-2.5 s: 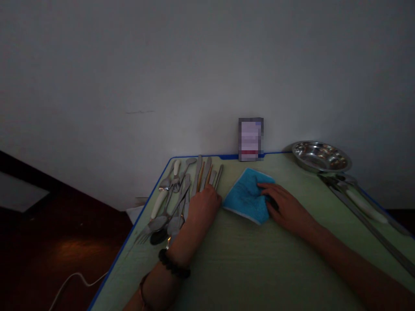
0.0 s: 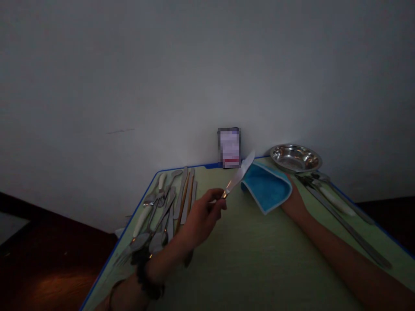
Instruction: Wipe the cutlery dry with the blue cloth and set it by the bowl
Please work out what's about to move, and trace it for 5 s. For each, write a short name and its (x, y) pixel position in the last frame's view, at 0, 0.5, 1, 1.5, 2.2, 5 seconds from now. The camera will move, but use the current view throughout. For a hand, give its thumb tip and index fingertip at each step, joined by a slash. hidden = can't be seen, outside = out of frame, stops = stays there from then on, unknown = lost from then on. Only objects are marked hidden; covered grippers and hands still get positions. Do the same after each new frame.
blue cloth: (266, 187) (264, 191) (263, 195) (273, 212) (256, 206) (270, 199)
steel table knife: (230, 187) (223, 200) (229, 198) (218, 195) (235, 209) (244, 217)
left hand: (224, 203)/(226, 198) (223, 203)/(227, 206) (227, 208)/(231, 216) (221, 203)/(221, 214) (238, 216)/(242, 232) (243, 226)/(243, 244)

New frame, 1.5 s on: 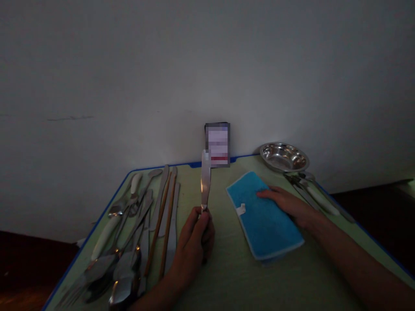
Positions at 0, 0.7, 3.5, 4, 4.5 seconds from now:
blue cloth: (265, 217) (248, 212) (262, 202) (265, 196) (267, 190)
steel table knife: (205, 203) (225, 219) (235, 228) (242, 227) (240, 222)
left hand: (209, 212)/(209, 225) (228, 227)/(233, 243) (235, 238)/(233, 258) (238, 244)/(232, 264) (230, 235)/(229, 262)
right hand: (258, 193)/(253, 192) (248, 203)/(242, 200) (257, 187)/(253, 189) unknown

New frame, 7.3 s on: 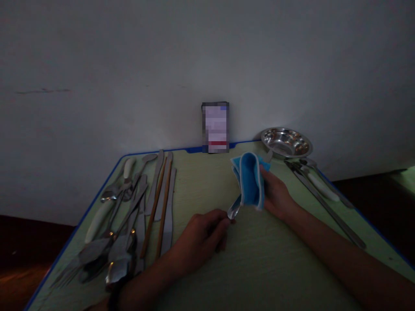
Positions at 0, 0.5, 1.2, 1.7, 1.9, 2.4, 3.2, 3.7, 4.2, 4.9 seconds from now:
blue cloth: (250, 180) (261, 198) (271, 248) (283, 243) (269, 247) (262, 248) (241, 190) (246, 234) (258, 248) (245, 193)
steel table knife: (236, 208) (251, 169) (220, 212) (214, 206) (213, 208) (217, 208) (235, 208) (226, 191) (223, 211) (240, 216)
left hand: (229, 222)/(233, 232) (218, 208)/(221, 211) (215, 207)/(212, 229) (203, 199)/(202, 218) (203, 200)/(203, 218) (211, 202)/(211, 218) (230, 227)/(226, 237) (192, 195)/(202, 185) (207, 199)/(211, 215) (234, 230)/(226, 246)
right hand: (259, 166)/(253, 165) (253, 174)/(247, 180) (245, 228)/(246, 231) (256, 221)/(259, 227) (244, 225)/(252, 230) (238, 224)/(242, 229) (252, 176)/(245, 175) (233, 208)/(227, 209) (235, 224)/(237, 227) (252, 177)/(247, 178)

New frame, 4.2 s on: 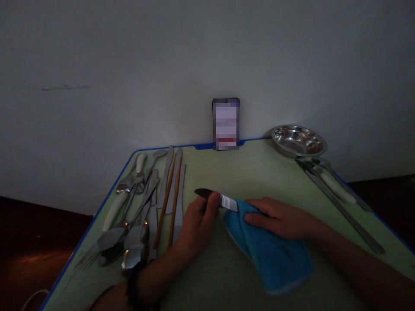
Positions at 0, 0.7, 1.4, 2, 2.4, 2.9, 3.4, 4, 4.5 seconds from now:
blue cloth: (269, 245) (254, 190) (260, 184) (257, 183) (264, 170) (257, 177) (246, 191) (266, 170) (248, 187)
steel table knife: (233, 206) (250, 212) (249, 217) (240, 206) (242, 202) (238, 204) (234, 204) (240, 205) (234, 204)
left hand: (218, 194)/(221, 210) (244, 226)/(236, 241) (240, 236)/(237, 246) (237, 216)/(245, 212) (235, 207)/(235, 224) (234, 207)/(235, 224) (234, 209)/(233, 226) (234, 214)/(232, 231) (233, 211)/(234, 227)
right hand: (246, 220)/(247, 224) (262, 175)/(257, 175) (269, 169)/(261, 170) (270, 168)/(264, 165) (281, 159)/(272, 158) (276, 164)/(267, 163) (263, 172)/(254, 170) (282, 160)/(274, 161) (267, 170)/(256, 171)

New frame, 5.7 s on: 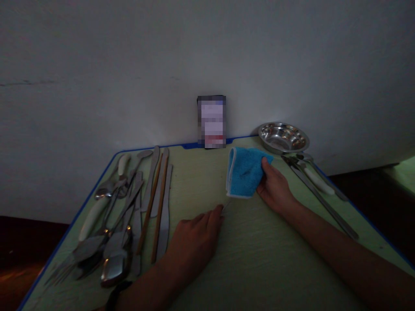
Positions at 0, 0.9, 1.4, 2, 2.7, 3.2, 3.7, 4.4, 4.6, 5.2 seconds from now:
blue cloth: (246, 171) (234, 188) (249, 169) (240, 180) (253, 165) (227, 179) (232, 169) (239, 157) (223, 162) (236, 162)
steel table knife: (225, 205) (222, 211) (229, 206) (223, 213) (227, 209) (222, 207) (214, 199) (220, 190) (214, 192) (239, 195)
left hand: (218, 222)/(221, 209) (215, 229)/(221, 226) (217, 229)/(226, 208) (221, 228)/(226, 212) (225, 223)/(225, 223) (226, 214)/(223, 230) (220, 210)/(222, 214) (213, 200)/(219, 212) (211, 199)/(217, 208) (207, 197)/(218, 188)
right hand: (263, 158)/(256, 159) (244, 173)/(239, 172) (260, 160)/(256, 158) (245, 173)/(242, 170) (260, 158)/(255, 158) (231, 165)/(227, 168) unknown

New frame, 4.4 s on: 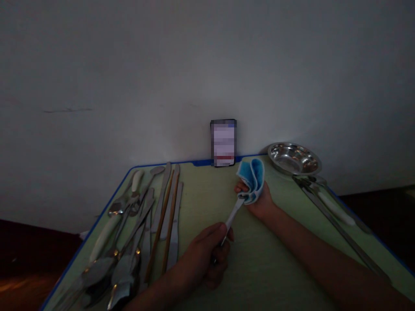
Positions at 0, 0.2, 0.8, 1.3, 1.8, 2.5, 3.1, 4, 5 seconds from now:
blue cloth: (251, 179) (236, 183) (248, 184) (241, 187) (242, 186) (233, 187) (234, 182) (242, 177) (234, 183)
steel table knife: (233, 215) (227, 217) (252, 221) (248, 220) (247, 218) (232, 222) (231, 218) (234, 215) (231, 218)
left hand: (226, 226)/(232, 239) (224, 224)/(230, 235) (221, 223)/(231, 213) (210, 176)/(227, 164) (212, 180)/(227, 167) (237, 229)/(239, 223) (235, 225)/(238, 230) (238, 227)/(240, 232) (235, 226)/(238, 231)
right hand: (250, 169)/(251, 182) (240, 171)/(237, 183) (247, 171)/(251, 186) (241, 171)/(239, 180) (244, 170)/(242, 179) (238, 172)/(229, 175) (240, 171)/(230, 175) (248, 168)/(237, 169) (240, 171)/(232, 176)

